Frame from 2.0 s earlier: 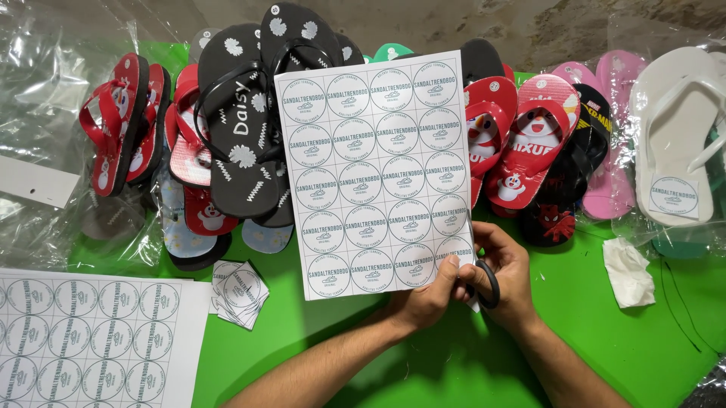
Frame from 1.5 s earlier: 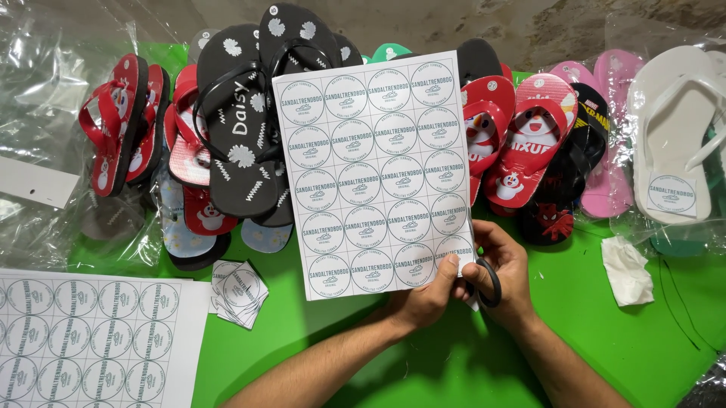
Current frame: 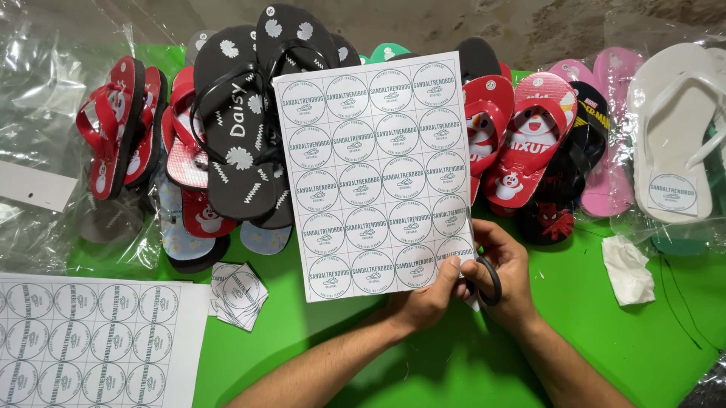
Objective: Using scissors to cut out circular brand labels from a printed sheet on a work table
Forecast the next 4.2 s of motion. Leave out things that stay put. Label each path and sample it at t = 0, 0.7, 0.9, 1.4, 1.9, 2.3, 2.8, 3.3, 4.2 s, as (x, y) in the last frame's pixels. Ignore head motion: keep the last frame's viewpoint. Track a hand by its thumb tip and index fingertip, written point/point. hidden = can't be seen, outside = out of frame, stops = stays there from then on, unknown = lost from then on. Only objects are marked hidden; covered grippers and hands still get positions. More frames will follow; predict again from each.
left hand: (465, 253)/(473, 276) (467, 245)/(475, 267) (465, 244)/(474, 266) (458, 246)/(463, 242) (458, 255)/(454, 238) (457, 255)/(455, 240) (457, 256)/(456, 242) (464, 254)/(464, 236) (468, 255)/(460, 237)

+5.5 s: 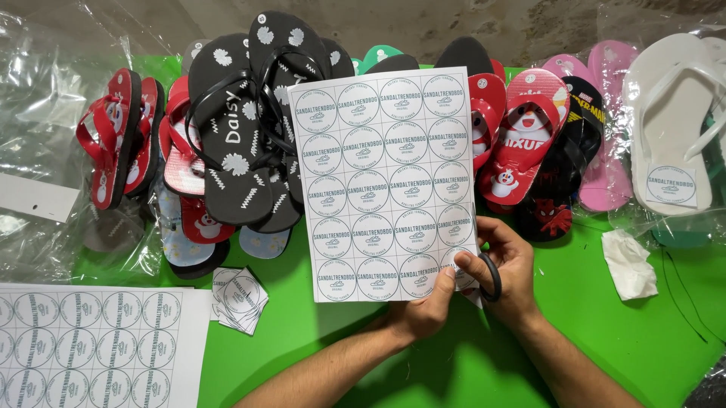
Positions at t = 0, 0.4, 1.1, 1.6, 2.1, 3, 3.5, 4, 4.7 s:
left hand: (452, 270)/(458, 234) (452, 271)/(460, 238) (452, 269)/(459, 236) (450, 269)/(460, 236) (454, 273)/(459, 235) (456, 274)/(452, 266) (447, 283)/(449, 248) stops
right hand: (460, 255)/(464, 223) (458, 255)/(464, 221) (460, 255)/(466, 223) (460, 255)/(466, 222) (462, 255)/(466, 220) (458, 253)/(465, 225) (459, 258)/(461, 232) (458, 258)/(463, 237) (457, 257)/(464, 240)

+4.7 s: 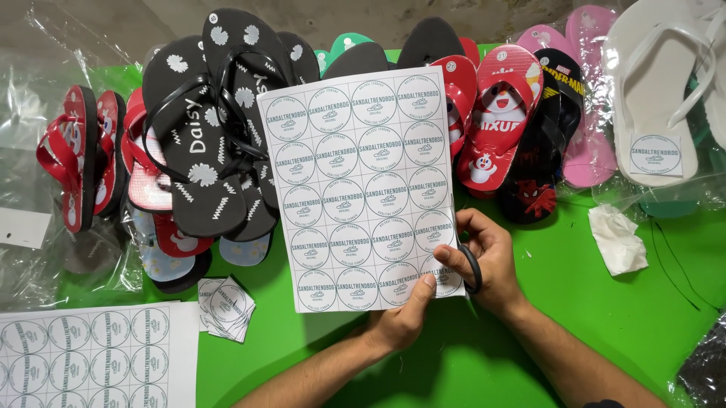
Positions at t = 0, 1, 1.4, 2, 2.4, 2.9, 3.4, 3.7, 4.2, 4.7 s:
printed sheet of circular labels: (362, 194) (363, 193) (362, 195) (362, 195) (366, 199) (369, 201) (369, 201) (369, 201) (368, 201) (369, 207)
left hand: (431, 278)/(430, 239) (434, 279)/(434, 303) (433, 279)/(433, 302) (432, 278)/(433, 299) (435, 283)/(435, 303) (435, 287)/(433, 312) (435, 287)/(432, 313) (435, 287)/(433, 312) (435, 286)/(437, 302) (439, 291)/(434, 318)

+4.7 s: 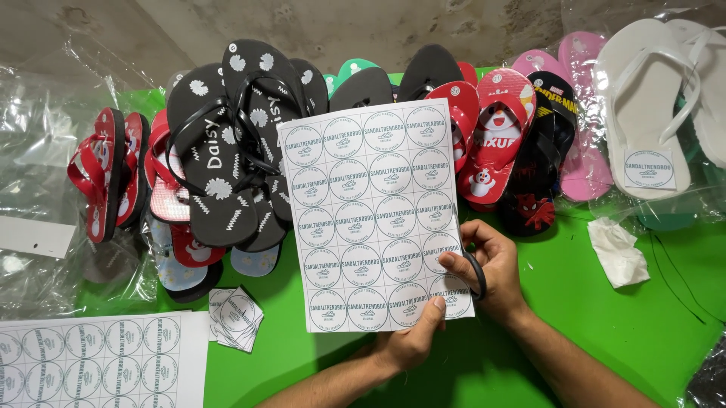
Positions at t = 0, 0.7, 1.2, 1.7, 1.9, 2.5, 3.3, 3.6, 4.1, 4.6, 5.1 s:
printed sheet of circular labels: (373, 219) (375, 225) (375, 224) (375, 225) (374, 225) (373, 225) (377, 234) stops
left hand: (441, 299)/(436, 326) (444, 306)/(439, 333) (442, 307)/(438, 333) (444, 306)/(438, 334) (444, 307)/(439, 334) (443, 306)/(438, 335) (447, 315)/(443, 353) stops

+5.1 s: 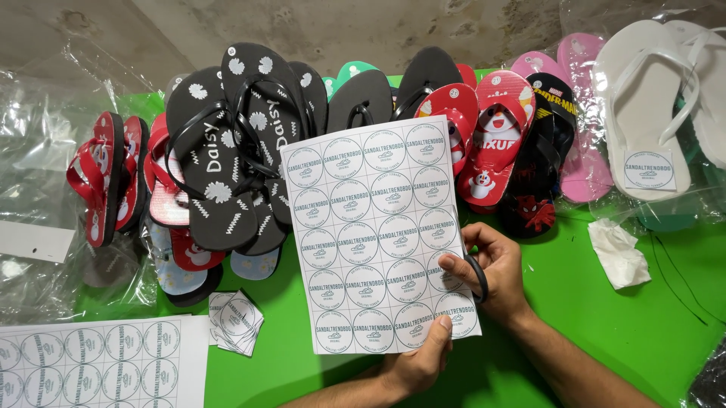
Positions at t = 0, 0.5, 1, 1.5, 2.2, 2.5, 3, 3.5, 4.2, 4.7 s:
printed sheet of circular labels: (377, 238) (381, 242) (385, 246) (385, 245) (384, 245) (385, 244) (384, 244) (386, 246) (418, 362) (422, 376)
black-handled scissors: (467, 255) (470, 255) (474, 255) (473, 254) (471, 253) (471, 253) (470, 253) (480, 254) (512, 320) (474, 310)
left hand: (449, 318)/(445, 351) (451, 324)/(451, 345) (454, 329)/(454, 288) (454, 329)/(453, 287) (453, 328)/(453, 286) (452, 327)/(452, 284) (451, 326)/(455, 293) (462, 329)/(460, 284) (377, 319)/(407, 325) (389, 305)/(394, 307)
right hand: (443, 258)/(457, 248) (448, 258)/(459, 246) (451, 257)/(457, 242) (450, 256)/(462, 246) (446, 255)/(462, 246) (446, 255)/(460, 246) (446, 255)/(459, 246) (453, 259)/(457, 238) (497, 359)/(475, 313) (463, 346)/(459, 317)

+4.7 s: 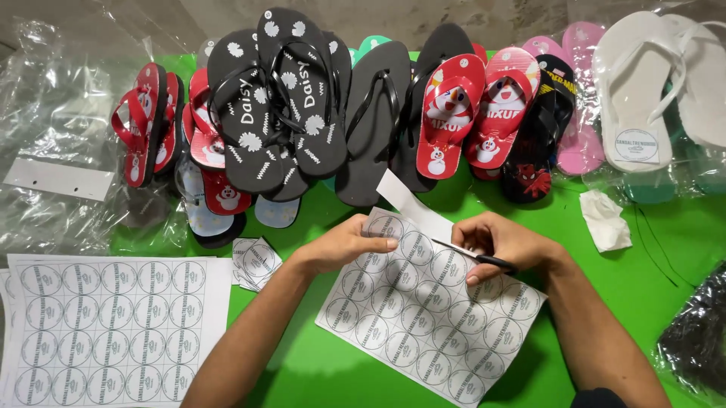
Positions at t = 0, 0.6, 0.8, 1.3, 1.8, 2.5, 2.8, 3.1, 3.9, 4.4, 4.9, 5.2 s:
printed sheet of circular labels: (427, 306) (419, 294) stops
black-handled scissors: (474, 255) (469, 253) (469, 252) (469, 256) (470, 255) (457, 251) stops
left hand: (400, 245)/(403, 249) (388, 245)/(387, 259) (389, 242)/(371, 260) (388, 245)/(392, 251) stops
right hand: (463, 284)/(460, 262) (462, 283)/(468, 258) (462, 282)/(466, 258) (458, 284)/(461, 261) (456, 282)/(463, 258) (447, 284)/(422, 236) (447, 280)/(445, 256) (444, 278)/(444, 256) (447, 275)/(449, 255) stops

